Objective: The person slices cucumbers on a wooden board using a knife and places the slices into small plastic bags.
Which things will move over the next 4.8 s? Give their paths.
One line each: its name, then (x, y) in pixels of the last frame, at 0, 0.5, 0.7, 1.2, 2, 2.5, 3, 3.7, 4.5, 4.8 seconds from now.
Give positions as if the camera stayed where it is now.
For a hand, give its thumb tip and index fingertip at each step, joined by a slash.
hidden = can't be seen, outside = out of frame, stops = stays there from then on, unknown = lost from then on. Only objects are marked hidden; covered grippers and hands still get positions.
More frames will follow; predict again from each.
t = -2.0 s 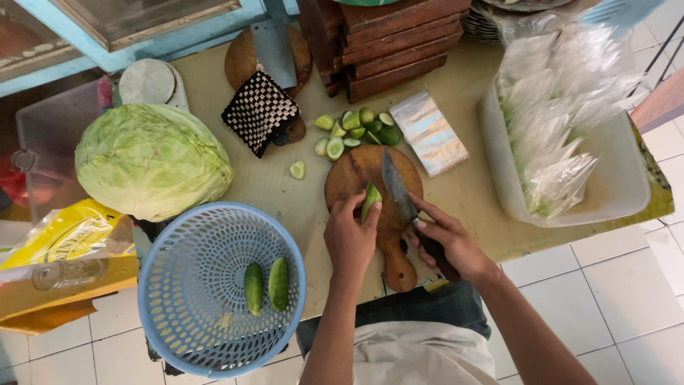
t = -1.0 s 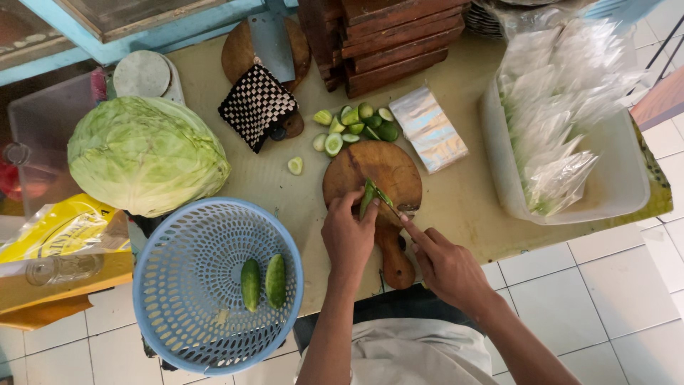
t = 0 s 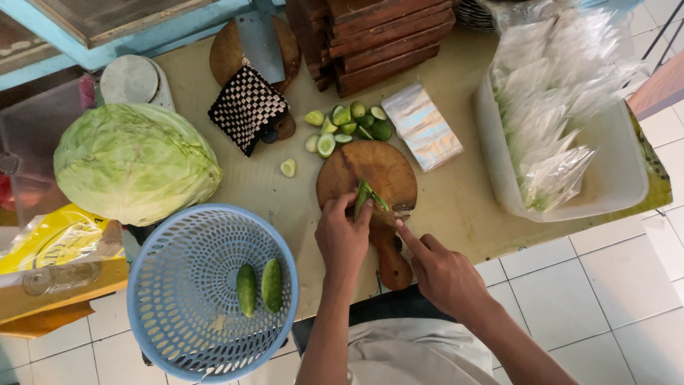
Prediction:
kitchen knife with dark handle: (397, 220) (392, 213) (394, 212) (397, 208) (444, 216) (445, 201) (445, 203) (447, 219) stops
left hand: (370, 202)/(357, 196) (372, 200)/(358, 194) (372, 201)/(359, 193) (372, 202)/(358, 193) (384, 175)/(354, 169) (398, 195)/(385, 180) (403, 201)/(392, 184) (435, 116)/(427, 105) (415, 116)/(415, 112) (422, 119)/(415, 106)
right hand: (414, 262)/(400, 219) (410, 257)/(392, 211) (406, 241)/(384, 192) (402, 216)/(389, 186) (457, 244)/(449, 210) (451, 245)/(449, 203) (448, 241)/(450, 204) (437, 186)/(447, 156) (431, 182)/(439, 151) (431, 183)/(439, 151)

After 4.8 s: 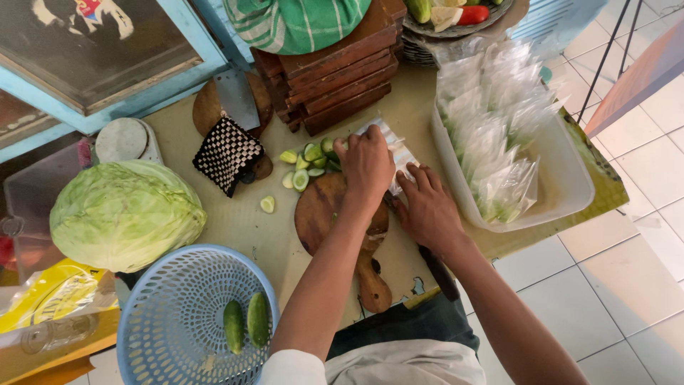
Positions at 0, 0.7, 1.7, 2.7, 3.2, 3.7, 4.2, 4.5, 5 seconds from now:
small clear plastic bag: hidden (382, 138) (337, 187) (337, 231) (343, 234) (334, 232) (346, 249) (345, 226) (352, 224)
left hand: (383, 147)/(375, 136) (380, 125)/(376, 121) (313, 179)/(307, 176) (352, 255)/(347, 251) (357, 265)/(358, 251) (354, 257)/(355, 252) (335, 252)/(333, 258) (341, 252)/(338, 259) (342, 252)/(337, 255)
right hand: (397, 204)/(400, 174) (396, 203)/(399, 174) (396, 205)/(404, 172) (353, 266)/(348, 248) (357, 261)/(354, 249) (356, 258)/(353, 243) (361, 252)/(358, 241) (353, 255)/(357, 243) (349, 254)/(347, 238)

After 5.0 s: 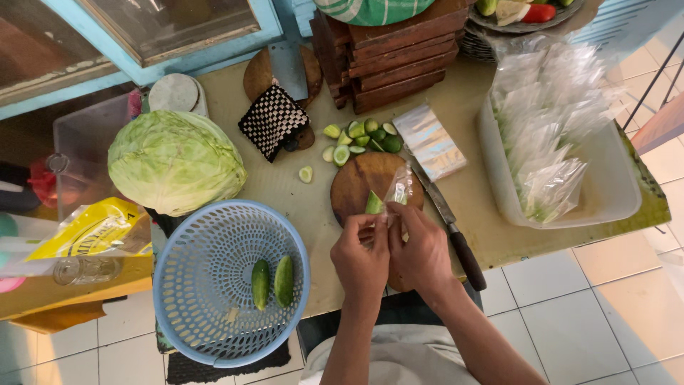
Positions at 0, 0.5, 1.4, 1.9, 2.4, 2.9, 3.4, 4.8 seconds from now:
small clear plastic bag: (397, 192) (391, 190) (388, 214) (390, 209) (387, 201) (375, 202) (356, 202) (326, 238)
left hand: (383, 218)/(377, 220) (385, 221)/(372, 217) (382, 216)/(368, 218) (385, 214)/(372, 222) (367, 186)/(375, 202) (346, 183)/(351, 192) (323, 184)/(328, 191) (338, 264)/(303, 203)
right hand: (389, 222)/(390, 205) (393, 213)/(404, 207) (395, 212)/(411, 218) (398, 204)/(413, 210) (403, 220)/(392, 206) (404, 216)/(402, 202) (370, 230)/(376, 210) (348, 254)/(319, 223)

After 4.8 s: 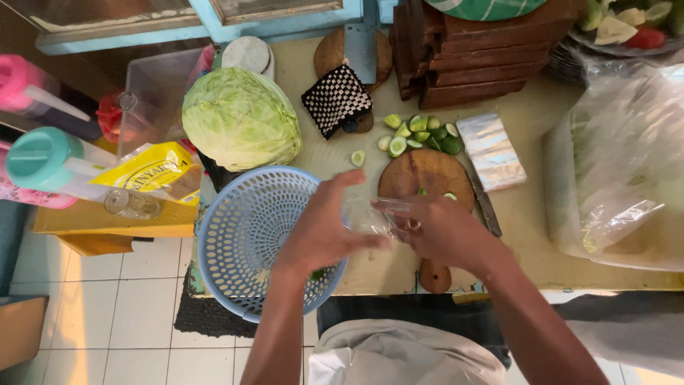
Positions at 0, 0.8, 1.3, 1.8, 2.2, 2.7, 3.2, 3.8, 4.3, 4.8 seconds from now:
cucumber slices: (450, 197) (443, 199) (441, 196) (433, 175) (408, 190) (395, 214) (389, 217) (402, 240) (400, 192) (392, 202)
small clear plastic bag: (374, 217) (385, 212) (389, 207) (395, 211) (401, 216) (400, 220) (394, 218) (397, 227) (406, 187) (405, 191)
left hand: (381, 245)/(356, 178) (406, 222)/(387, 199) (410, 224)/(395, 203) (416, 230)/(400, 207) (424, 228)/(408, 204) (416, 226)/(410, 207) (415, 230)/(407, 203) (410, 228)/(400, 209) (399, 213)/(392, 214) (391, 204)/(389, 206)
right hand: (393, 237)/(370, 201) (444, 211)/(446, 183) (447, 206)/(445, 185) (432, 187)/(435, 170) (411, 202)/(409, 174) (404, 211)/(397, 193) (402, 214)/(392, 200) (399, 217)/(395, 221) (432, 164)/(435, 173) (412, 200)/(422, 184)

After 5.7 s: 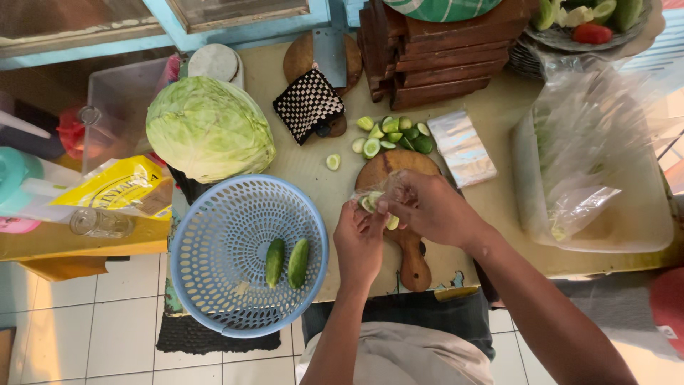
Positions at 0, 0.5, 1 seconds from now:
right hand: (384, 207)/(393, 206) (382, 207)/(386, 188) (375, 207)/(380, 197)

